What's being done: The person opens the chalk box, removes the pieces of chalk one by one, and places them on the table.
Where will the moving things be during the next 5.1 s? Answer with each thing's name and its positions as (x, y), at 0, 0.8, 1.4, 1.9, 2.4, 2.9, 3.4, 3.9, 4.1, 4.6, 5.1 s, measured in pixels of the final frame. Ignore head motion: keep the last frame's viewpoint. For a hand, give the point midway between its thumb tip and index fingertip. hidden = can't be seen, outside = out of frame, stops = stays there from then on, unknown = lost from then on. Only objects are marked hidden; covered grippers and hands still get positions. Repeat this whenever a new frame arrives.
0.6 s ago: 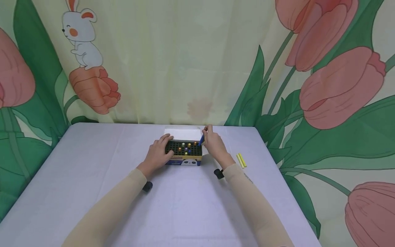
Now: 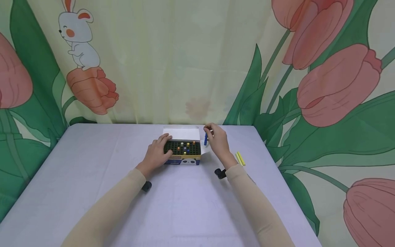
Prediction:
blue chalk stick: (206, 139) (220, 142) (231, 152) (235, 158) stops
right hand: (206, 129) (219, 132) (229, 143) (236, 149) (237, 153) (236, 153) (234, 147) (224, 131) (215, 130) (200, 147) (192, 149)

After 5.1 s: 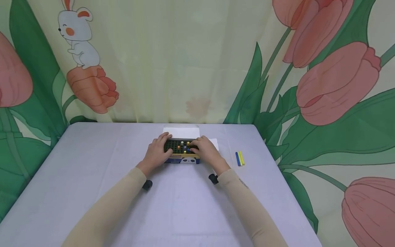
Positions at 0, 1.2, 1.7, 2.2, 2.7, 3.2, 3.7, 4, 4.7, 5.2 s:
blue chalk stick: (188, 151) (188, 151) (188, 149) (188, 149) (188, 147) (190, 145) (191, 142) (193, 141) (195, 140) (200, 139)
right hand: (192, 148) (189, 150) (189, 148) (189, 144) (190, 139) (193, 136) (193, 135) (194, 134) (196, 133) (201, 131)

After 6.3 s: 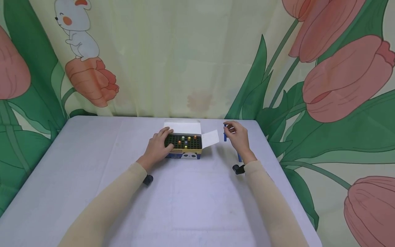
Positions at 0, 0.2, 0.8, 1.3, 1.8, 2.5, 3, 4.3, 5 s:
blue chalk stick: (225, 134) (229, 138) (238, 152) (239, 157) stops
right hand: (226, 126) (230, 130) (238, 142) (238, 149) (238, 150) (238, 149) (236, 142) (189, 134) (195, 138)

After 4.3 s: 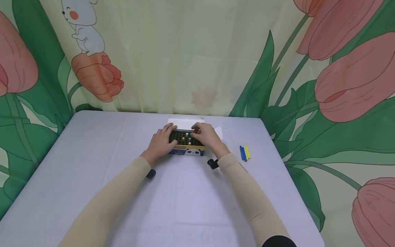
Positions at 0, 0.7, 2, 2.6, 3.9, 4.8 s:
right hand: (193, 131) (199, 135) (199, 133) (199, 133) (202, 127) (205, 120)

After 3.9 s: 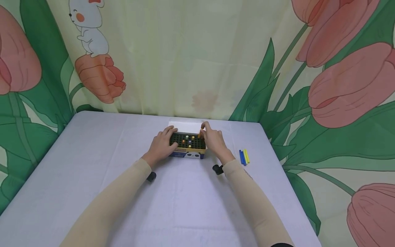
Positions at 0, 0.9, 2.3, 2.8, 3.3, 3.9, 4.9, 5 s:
orange chalk stick: (200, 134) (201, 129) (222, 135) (228, 139) (234, 145) (239, 154) (242, 160) (242, 160)
right hand: (203, 129) (206, 123) (222, 125) (228, 130) (234, 137) (239, 145) (241, 151) (241, 151)

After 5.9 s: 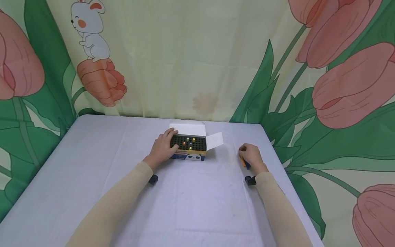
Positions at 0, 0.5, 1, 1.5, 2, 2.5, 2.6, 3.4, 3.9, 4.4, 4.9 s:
right hand: (242, 151) (242, 137) (227, 119) (205, 128) (198, 136) (195, 141) (195, 141) (196, 140) (196, 136) (198, 132) (201, 130)

